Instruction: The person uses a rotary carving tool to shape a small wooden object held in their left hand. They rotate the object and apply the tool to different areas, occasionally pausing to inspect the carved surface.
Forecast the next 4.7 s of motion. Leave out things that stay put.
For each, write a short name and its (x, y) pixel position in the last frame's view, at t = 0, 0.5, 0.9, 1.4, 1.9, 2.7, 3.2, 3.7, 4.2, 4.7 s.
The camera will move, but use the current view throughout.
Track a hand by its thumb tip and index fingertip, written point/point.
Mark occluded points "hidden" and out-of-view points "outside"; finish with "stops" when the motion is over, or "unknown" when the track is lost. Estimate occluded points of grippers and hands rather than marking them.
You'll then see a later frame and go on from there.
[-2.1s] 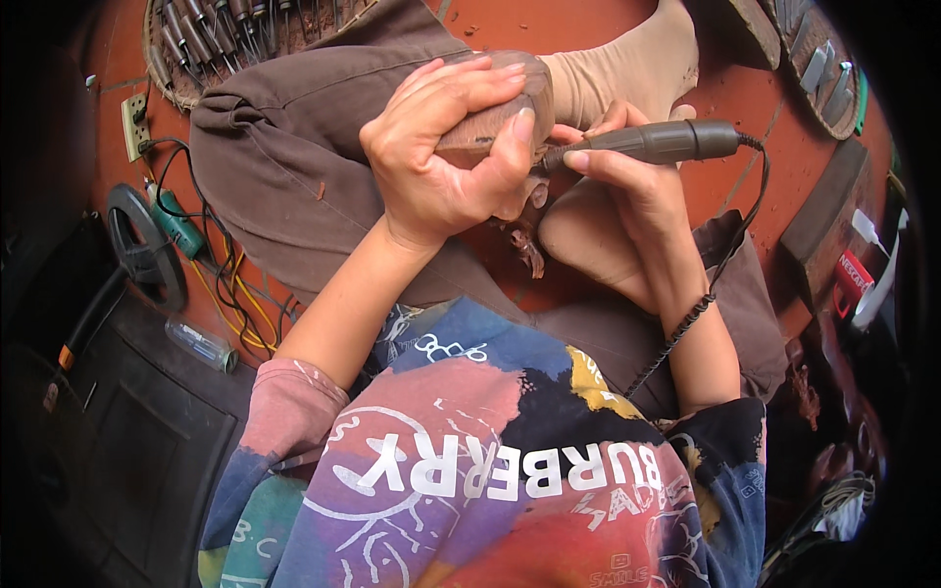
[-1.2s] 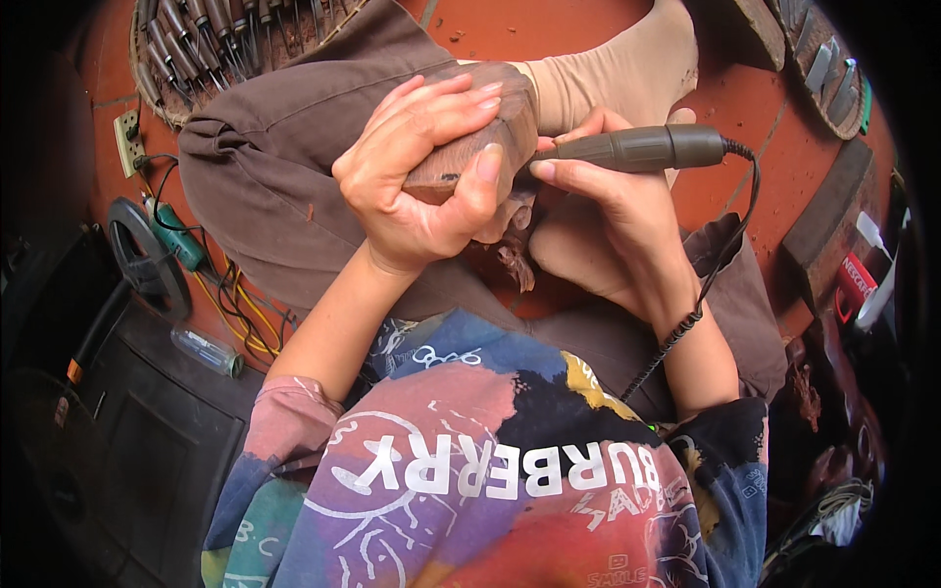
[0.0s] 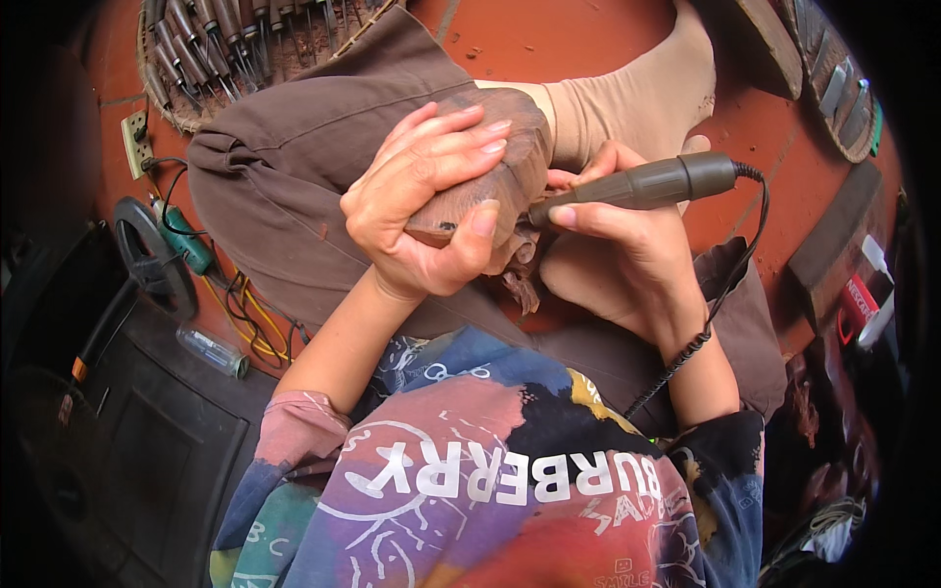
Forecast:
dark corded rotary carving tool: (638, 187) (635, 192) (634, 189) (632, 181) (636, 177) (643, 201) (647, 206) (653, 207) stops
left hand: (490, 203)/(492, 153) (498, 215)/(497, 167) (498, 213)/(497, 165) (489, 202)/(495, 149) (489, 203)/(491, 148) (487, 217)/(486, 167) (485, 222)/(485, 171) unknown
right hand: (558, 210)/(593, 194) (557, 221)/(590, 197) (560, 220)/(593, 200) (554, 219)/(583, 187) (564, 210)/(594, 189) (567, 226)/(597, 203) (569, 230)/(600, 207) (577, 231)/(611, 204) (578, 233)/(608, 208) (590, 222)/(625, 199)

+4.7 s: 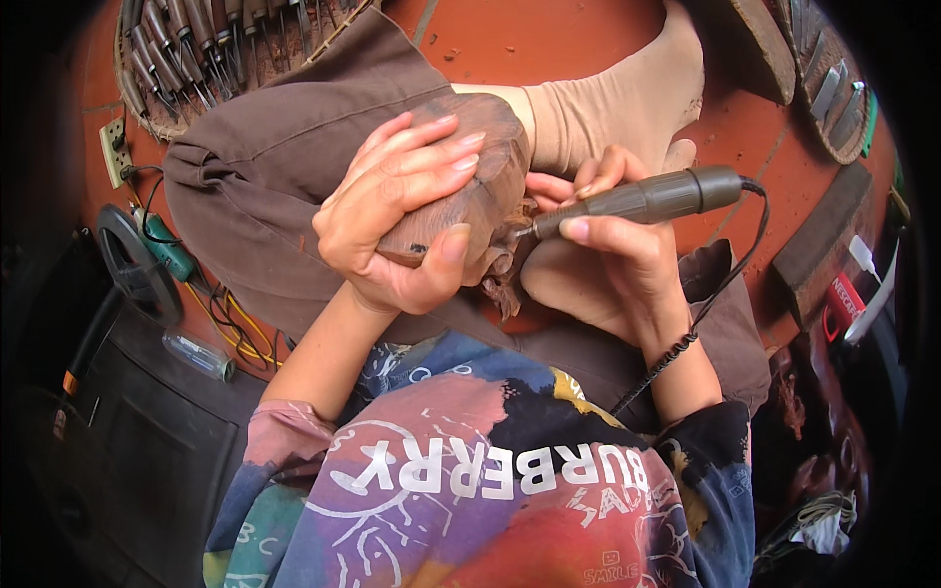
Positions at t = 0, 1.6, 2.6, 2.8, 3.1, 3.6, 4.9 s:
carved wooden figurine with block base: (469, 209) (458, 185) (456, 184) (456, 183) (470, 179) stops
dark corded rotary carving tool: (638, 201) (628, 147) (610, 148) (618, 149) (625, 144) (622, 121) (602, 128)
ball-tipped carving bit: (516, 234) (503, 165) (481, 159) (491, 163) hidden hidden hidden
left hand: (462, 222)/(461, 166) (404, 135)/(425, 91) (398, 128)/(418, 86) (399, 121)/(420, 79) (438, 78)/(439, 54) (439, 72)/(441, 55) (450, 69)/(441, 51)
right hand: (567, 219)/(602, 195) (552, 157)/(567, 137) (535, 160)/(550, 140) (539, 159)/(556, 141) (531, 145)/(545, 107) (522, 127)/(536, 96) (504, 134)/(520, 111)

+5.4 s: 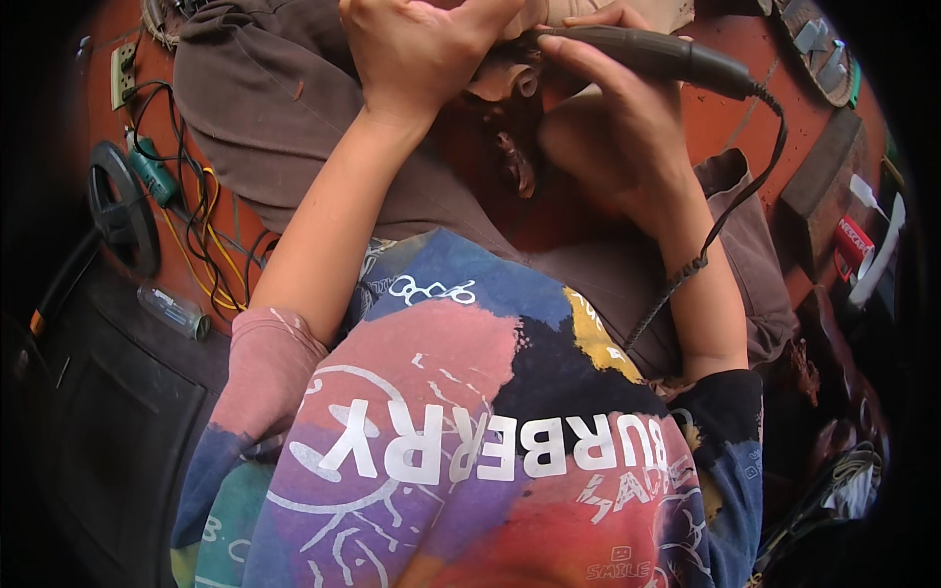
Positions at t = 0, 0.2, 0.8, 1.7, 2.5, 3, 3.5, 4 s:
carved wooden figurine with block base: (497, 71) (491, 73) (478, 106) (484, 110) (486, 106) (484, 107) (481, 105) (470, 103)
dark corded rotary carving tool: (644, 53) (662, 64) (644, 131) (648, 119) (638, 114) (632, 114) (627, 117) (700, 135)
ball-tipped carving bit: hidden (534, 61) hidden hidden hidden hidden hidden (567, 92)
left hand: outside outside (446, 68)/(463, 29) (456, 78)/(473, 37) (461, 76)/(474, 40) (456, 73)/(472, 37) (456, 72)/(469, 36) (428, 67)/(448, 30)
right hand: (549, 45)/(565, 30) (578, 60)/(597, 52) (552, 119)/(579, 106) (560, 120)/(590, 108) (561, 119)/(586, 110) (552, 118)/(581, 105) (541, 117)/(571, 105) (623, 118)/(649, 98)

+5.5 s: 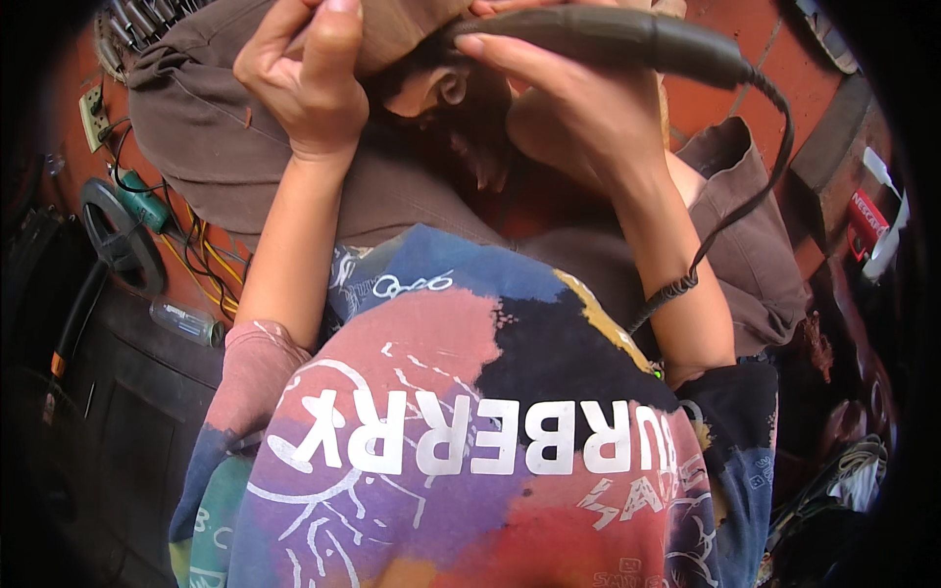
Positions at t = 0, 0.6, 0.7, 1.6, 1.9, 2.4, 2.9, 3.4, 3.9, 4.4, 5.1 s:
carved wooden figurine with block base: (429, 66) (457, 68) (467, 68) (443, 9) stops
dark corded rotary carving tool: (603, 37) (677, 84) (696, 102) (608, 253) (588, 216) (592, 213) (601, 224) (597, 219) (565, 207) (565, 202) (573, 225)
ball-tipped carving bit: hidden (532, 75) (556, 76) (653, 144) (659, 135) (670, 117) (650, 127) (634, 134) (630, 122) (623, 118) (606, 125)
left hand: outside (416, 20)/outside (418, 15)/outside (610, 323)/(598, 305) (584, 260)/(597, 238) (586, 257)/(592, 231) (592, 286)/(600, 256) (589, 249)/(590, 224) (595, 184)/(576, 190) (587, 186)/(572, 187) (595, 227)/(574, 216)
right hand: (469, 43)/(495, 14) (600, 82)/(629, 58) (622, 93)/(654, 73) (666, 249)/(697, 263) (645, 355)/(655, 360) (556, 365)/(571, 376) (636, 329)/(633, 337) (546, 266)/(565, 219) (526, 257)/(534, 230) (534, 253)/(541, 223) (667, 363)/(668, 356)

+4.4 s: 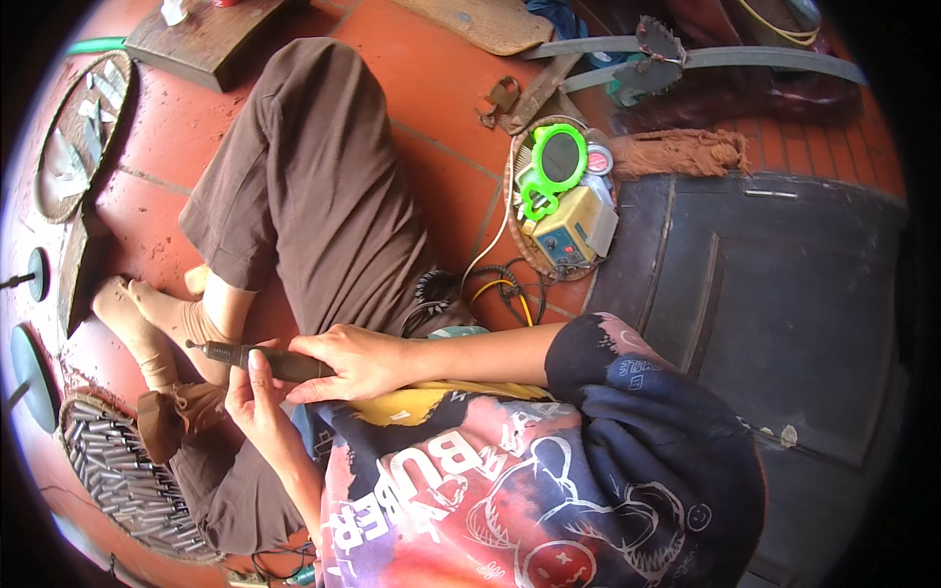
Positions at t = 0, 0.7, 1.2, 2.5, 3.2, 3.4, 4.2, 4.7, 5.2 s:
dark corded rotary carving tool: (271, 363) (281, 362) (275, 365) (286, 345) (261, 361) (267, 348) (264, 364) (305, 345) (305, 346)
ball-tipped carving bit: (193, 344) (200, 357) (199, 371) (226, 327) (200, 326) (204, 330) (203, 324) hidden hidden
left hand: (251, 352)/(270, 345) (274, 350)/(280, 355) (269, 356)/(274, 360) (282, 347)/(285, 355) (258, 327)/(272, 363) (265, 317)/(265, 369) (265, 332)/(279, 346) (318, 306)/(318, 317) (313, 299)/(309, 318)
right hand: (295, 404)/(303, 366) (485, 175)/(482, 170) (566, 242)/(550, 234) (325, 388)/(314, 352) (301, 424)/(320, 405) (289, 380)/(276, 356) (285, 395)/(320, 413) (275, 297)/(249, 294) (628, 17)/(632, 6)

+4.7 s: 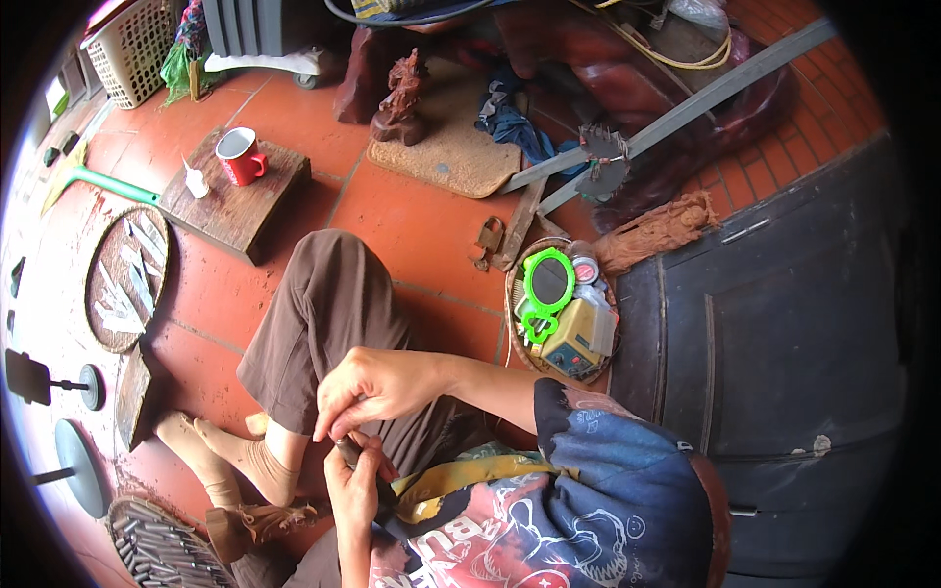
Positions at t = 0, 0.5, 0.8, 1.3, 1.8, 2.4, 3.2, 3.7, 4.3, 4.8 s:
dark corded rotary carving tool: (365, 470) (364, 471) (367, 471) (365, 474) (364, 465) (366, 465) (347, 464) (321, 474) (323, 474) (349, 481)
reddish cylindrical sanding bit: hidden hidden hidden hidden (354, 358) (318, 442) (311, 451) (251, 450) (265, 466) (269, 477)
left hand: (372, 442)/(372, 450) (367, 437)/(366, 451) (368, 439)/(366, 455) (366, 444)/(366, 462) (374, 445)/(377, 452) (373, 453)/(380, 456) (355, 447)/(367, 462) (284, 485)/(291, 428) (282, 473)/(291, 457) (277, 487)/(293, 469)
right hand: (342, 439)/(322, 437) (564, 145)/(565, 132) (616, 141)/(621, 129) (587, 139)/(586, 134) (360, 339)/(348, 327) (318, 434)/(304, 427) (336, 456)/(305, 444) (346, 454)/(370, 497) (346, 487)/(353, 473) (528, 343)/(536, 340)

